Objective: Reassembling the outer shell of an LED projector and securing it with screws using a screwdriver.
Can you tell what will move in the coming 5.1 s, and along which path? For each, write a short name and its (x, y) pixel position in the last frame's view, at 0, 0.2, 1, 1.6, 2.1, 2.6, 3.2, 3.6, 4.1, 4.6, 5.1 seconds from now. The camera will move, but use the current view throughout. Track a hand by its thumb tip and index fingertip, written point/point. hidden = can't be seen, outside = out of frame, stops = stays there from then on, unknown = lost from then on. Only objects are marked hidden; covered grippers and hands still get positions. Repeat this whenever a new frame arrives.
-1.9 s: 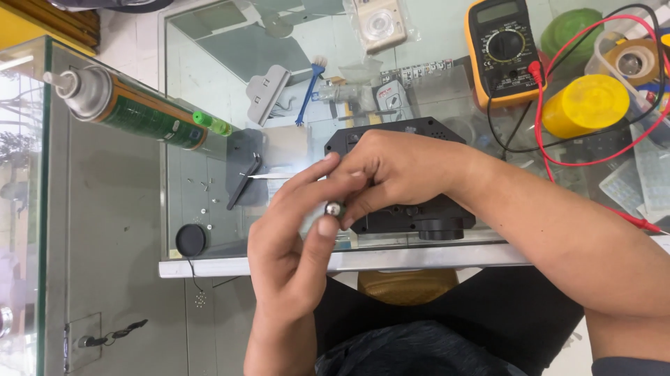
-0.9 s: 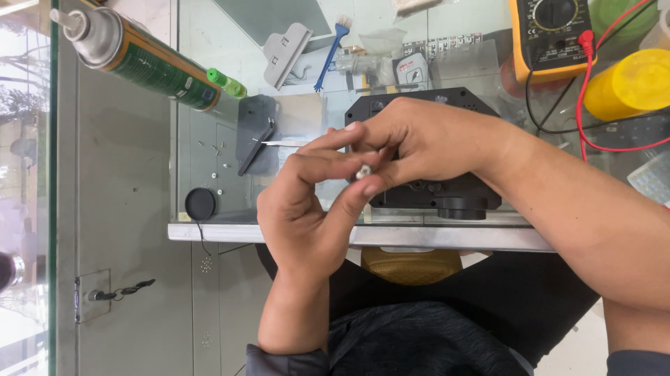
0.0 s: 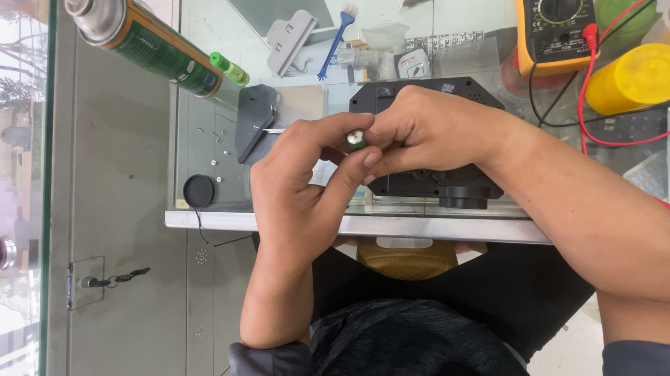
green-handled screwdriver: (357, 140) (356, 140) (356, 162) (369, 185) (362, 176) (357, 175) (372, 185) (372, 185) (371, 187) hidden hidden
left hand: (371, 151)/(364, 124) (370, 152)/(363, 124) (371, 161)/(342, 160) (392, 198)/(370, 178) (344, 175)/(376, 160) (348, 185)/(310, 194) (376, 178)/(344, 214) (366, 174)/(355, 193) (338, 201)/(325, 210) (321, 187)/(359, 185) (304, 205)/(327, 234)
right hand: (361, 178)/(390, 171) (360, 177)/(384, 174) (354, 188)/(364, 182) (366, 191)/(360, 199) (360, 190)/(373, 187) (359, 197)/(345, 196) (394, 125)/(348, 141) (394, 114)/(346, 130) (408, 115)/(352, 130) (407, 115)/(351, 125) (402, 113)/(350, 124)

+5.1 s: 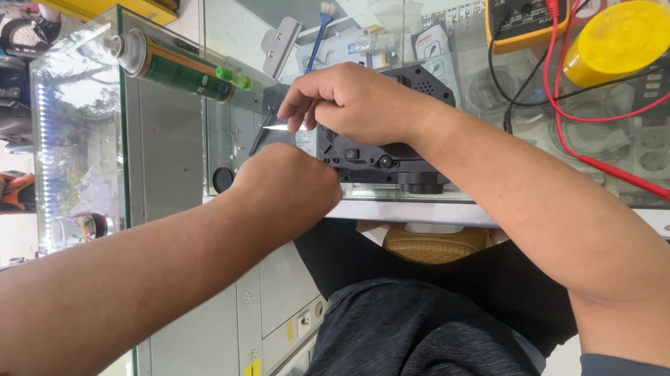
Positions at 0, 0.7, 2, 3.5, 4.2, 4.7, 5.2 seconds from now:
green-handled screwdriver: hidden (318, 165) (296, 154) (297, 171) (302, 144) (291, 60) (288, 66)
left hand: (272, 189)/(288, 213) (264, 100)/(267, 43) (289, 142)/(261, 170) (307, 162)/(274, 178) (309, 176)/(272, 150) (306, 167)/(316, 175) (331, 172)/(316, 177)
right hand: (327, 109)/(285, 122) (309, 182)/(297, 172) (307, 165)/(299, 164) (304, 181)/(317, 178) (302, 164)/(302, 163) (288, 88)/(283, 85) (285, 93)/(279, 89)

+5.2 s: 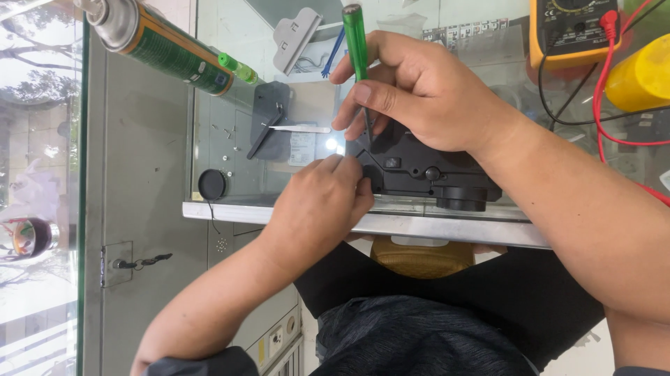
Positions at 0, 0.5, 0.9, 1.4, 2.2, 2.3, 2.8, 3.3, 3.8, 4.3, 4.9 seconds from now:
green-handled screwdriver: (359, 57) (355, 138) (352, 140) (351, 156) (350, 183) (353, 180) (359, 186) (364, 191) (368, 186) (365, 185) (370, 189)
left hand: (361, 183)/(345, 188) (315, 156)/(331, 124) (348, 143)/(344, 124) (327, 166)/(342, 155) (381, 175)/(320, 200) (381, 175)/(318, 201) (354, 179)/(371, 166) (373, 185)/(372, 177) (380, 188)/(365, 177) (379, 185)/(356, 177) (382, 208)/(359, 181)
right hand: (352, 89)/(339, 84) (357, 166)/(327, 151) (353, 168)/(333, 157) (349, 175)/(335, 189) (370, 193)/(351, 197) (370, 192)/(357, 195) (389, 190)/(387, 198) (370, 209)/(387, 176) (367, 203)/(386, 185) (373, 202)/(377, 196) (381, 198)/(376, 197)

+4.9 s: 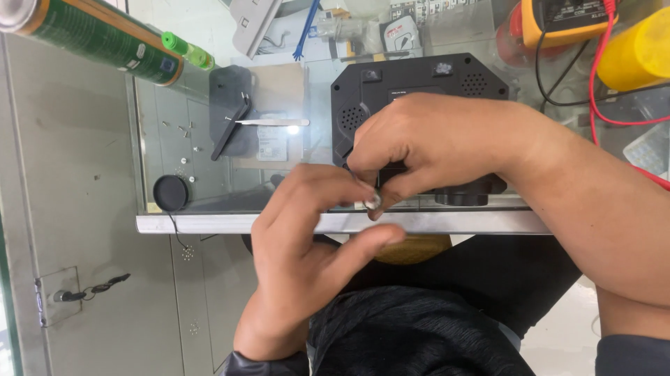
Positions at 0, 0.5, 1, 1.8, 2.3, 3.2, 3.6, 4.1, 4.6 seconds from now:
green-handled screwdriver: (373, 201) hidden hidden hidden hidden (342, 200) (413, 214) (430, 217) (451, 209)
left hand: (398, 229)/(367, 197) (369, 207)/(396, 192) (386, 204)/(387, 189) (355, 207)/(387, 198) (367, 203)/(383, 201) (342, 202)/(329, 179) (413, 219)/(403, 192) (449, 216)/(438, 195) (432, 209)/(459, 188)
right hand: (381, 205)/(376, 205) (413, 192)/(393, 155) (391, 203)/(399, 204) (399, 196)/(397, 203) (402, 194)/(394, 198) (463, 207)/(454, 194) (448, 207)/(451, 198) stops

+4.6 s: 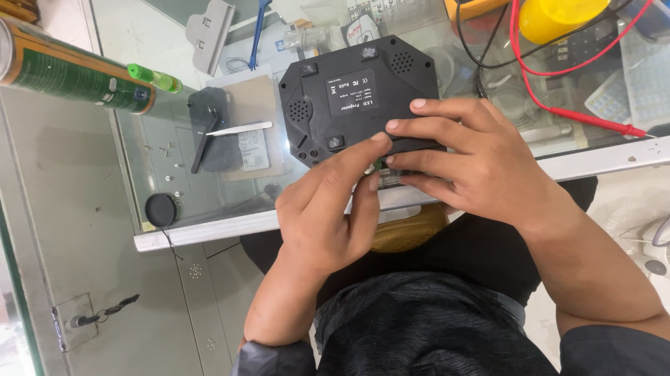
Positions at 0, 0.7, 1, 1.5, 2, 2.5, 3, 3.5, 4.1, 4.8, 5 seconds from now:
green-handled screwdriver: (377, 165) (381, 164) (383, 163) hidden hidden hidden (374, 159) (375, 159) (376, 158) (527, 66) (540, 89)
left hand: (363, 169)/(377, 144) (391, 167)/(383, 159) (416, 178)/(386, 133) (399, 180)/(378, 159) (358, 161)/(400, 142) (382, 164)/(371, 163) (370, 179)/(380, 127) (372, 168)/(385, 150) (395, 174)/(364, 160) (308, 156)/(308, 119) (339, 143)/(344, 121)
right hand: (395, 173)/(396, 163) (394, 171)/(398, 162) (402, 177)/(393, 158) (396, 174)/(393, 162) (385, 160)/(387, 162) (368, 162)/(391, 159) (383, 161)/(376, 153) (371, 171)/(375, 157) (369, 175)/(393, 158) (490, 97)/(480, 29) (524, 100)/(537, 62)

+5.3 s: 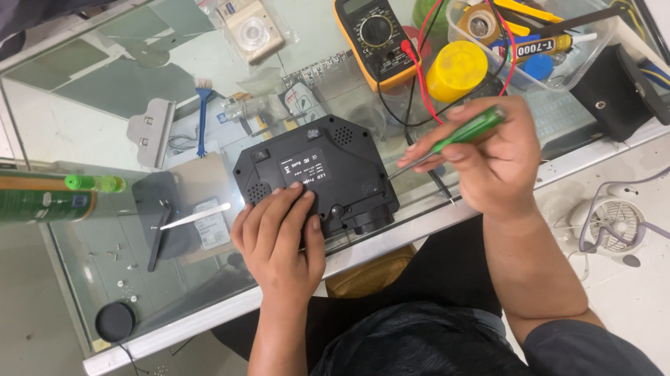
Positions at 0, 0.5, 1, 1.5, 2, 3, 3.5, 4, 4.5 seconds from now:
green-handled screwdriver: (464, 134) (397, 167) (393, 167) (389, 167) (398, 173) (394, 163) (394, 168) (406, 174) (418, 154)
left hand: (309, 214)/(312, 196) (310, 214)/(314, 196) (429, 158)/(407, 152) (384, 161)/(412, 143) (390, 163)/(415, 155) (407, 165)/(392, 157) (423, 176)/(401, 154) (399, 170)/(423, 162) (415, 170)/(415, 160)
right hand: (452, 145)/(460, 122) (391, 184)/(375, 173) (383, 174)/(398, 164) (386, 181)/(381, 164) (391, 178)/(385, 178) (390, 176)/(403, 159) (382, 177)/(374, 176) (397, 176)/(389, 177) (403, 178)/(392, 163)

